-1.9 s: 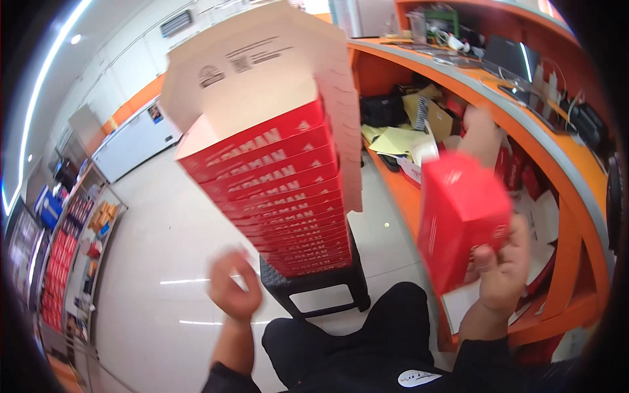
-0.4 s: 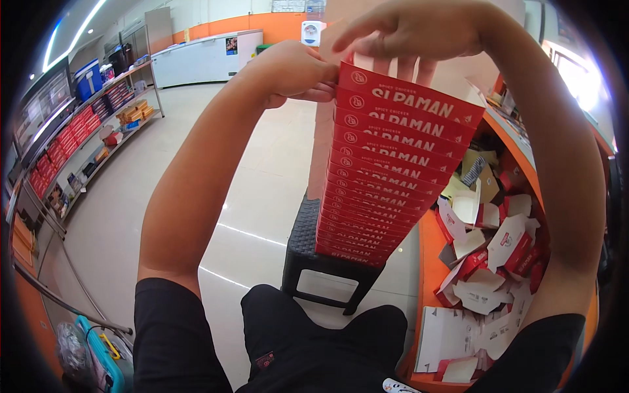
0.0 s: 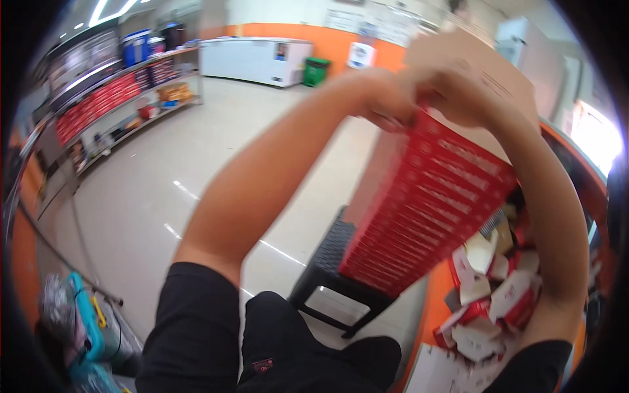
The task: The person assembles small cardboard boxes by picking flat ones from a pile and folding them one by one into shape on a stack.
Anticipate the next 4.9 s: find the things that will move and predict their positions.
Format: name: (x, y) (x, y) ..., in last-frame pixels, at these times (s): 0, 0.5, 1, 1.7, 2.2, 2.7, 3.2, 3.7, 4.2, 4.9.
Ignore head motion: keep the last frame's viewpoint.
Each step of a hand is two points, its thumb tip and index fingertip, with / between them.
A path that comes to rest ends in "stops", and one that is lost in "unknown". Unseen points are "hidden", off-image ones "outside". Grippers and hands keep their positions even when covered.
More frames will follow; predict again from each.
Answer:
red and white cardboard box: (464, 128) (472, 124) (476, 129) (479, 143) (473, 145) (473, 158) stops
red and white cardboard box: hidden hidden hidden hidden hidden (501, 377) (486, 392) (448, 359) (436, 361) (593, 233)
left hand: (417, 124)/(410, 122) (417, 136)/(416, 123) (421, 130)/(406, 128) (431, 83)/(444, 106) (397, 81)/(409, 110) (314, 187)/(320, 178) (310, 257)/(313, 250) (321, 294)/(322, 283) (418, 343)/(425, 321) (482, 120)/(467, 112)
right hand: (433, 101)/(423, 100) (439, 104)/(432, 105) (444, 90)/(432, 99) (545, 156)/(522, 138) (513, 163)/(498, 159) (478, 283)/(482, 279) outside (434, 363)/(431, 359) (396, 364)/(411, 352) (549, 278)/(555, 263)

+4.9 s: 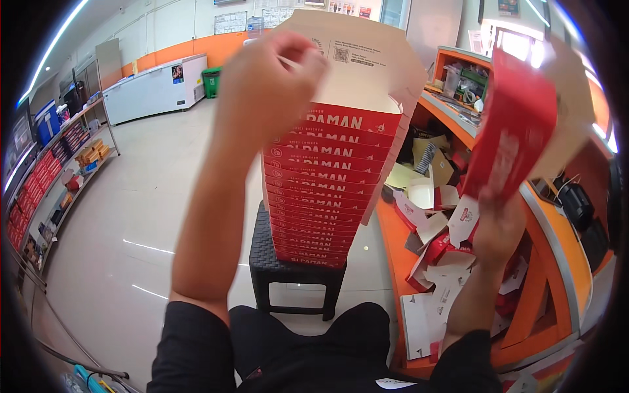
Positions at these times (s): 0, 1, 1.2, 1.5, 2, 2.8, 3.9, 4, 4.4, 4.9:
red and white cardboard box: (521, 123) (313, 73) (294, 89) (309, 94) (323, 85) (332, 92) (342, 89) stops
left hand: (322, 64)/(309, 65) (282, 71)/(275, 86) (280, 71)/(277, 86) (277, 79)/(273, 86) (285, 83)/(278, 89) (279, 68)/(279, 78) (365, 76)/(374, 50) (333, 151)/(338, 123) (313, 339)/(320, 335) (346, 327)/(353, 320)
right hand: (486, 191)/(487, 172) (354, 79)/(349, 72) (287, 77)/(279, 56) (279, 89)/(281, 83) (294, 55)/(286, 60) (329, 40)/(311, 25) (362, 238)/(377, 216) (354, 262)/(365, 248) (406, 287)/(413, 286) (433, 259)/(433, 257)

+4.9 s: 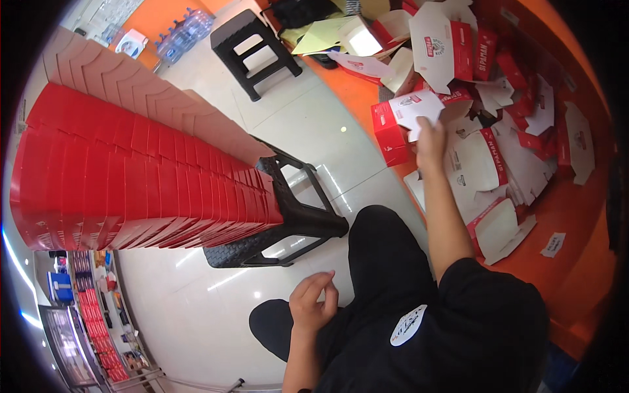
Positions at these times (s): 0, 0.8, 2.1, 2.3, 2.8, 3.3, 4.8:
red and white cardboard box: (405, 124) (340, 208) hidden hidden (23, 178) (32, 177) (45, 149)
left hand: (328, 281)/(329, 273) (342, 269)/(277, 239) (43, 199)/(52, 187) (41, 194)/(51, 184) (42, 196)/(51, 187) (47, 206)/(51, 193) (53, 174)/(59, 171)
right hand: (416, 118)/(415, 113) (397, 304)/(380, 212) unknown

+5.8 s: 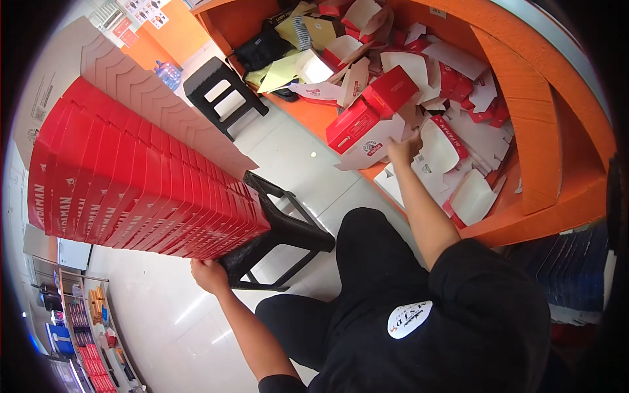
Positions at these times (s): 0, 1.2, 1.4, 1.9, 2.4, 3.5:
red and white cardboard box: (364, 134) (323, 253) (313, 242) hidden hidden (25, 190)
left hand: (203, 255)/(204, 253) (310, 274)/(278, 256) (292, 273)/(256, 240) (37, 188)/(46, 188) (40, 185)/(49, 184) (40, 193)/(45, 189)
right hand: (393, 139)/(411, 132) (401, 258)/(356, 224) (380, 274)/(354, 266) unknown

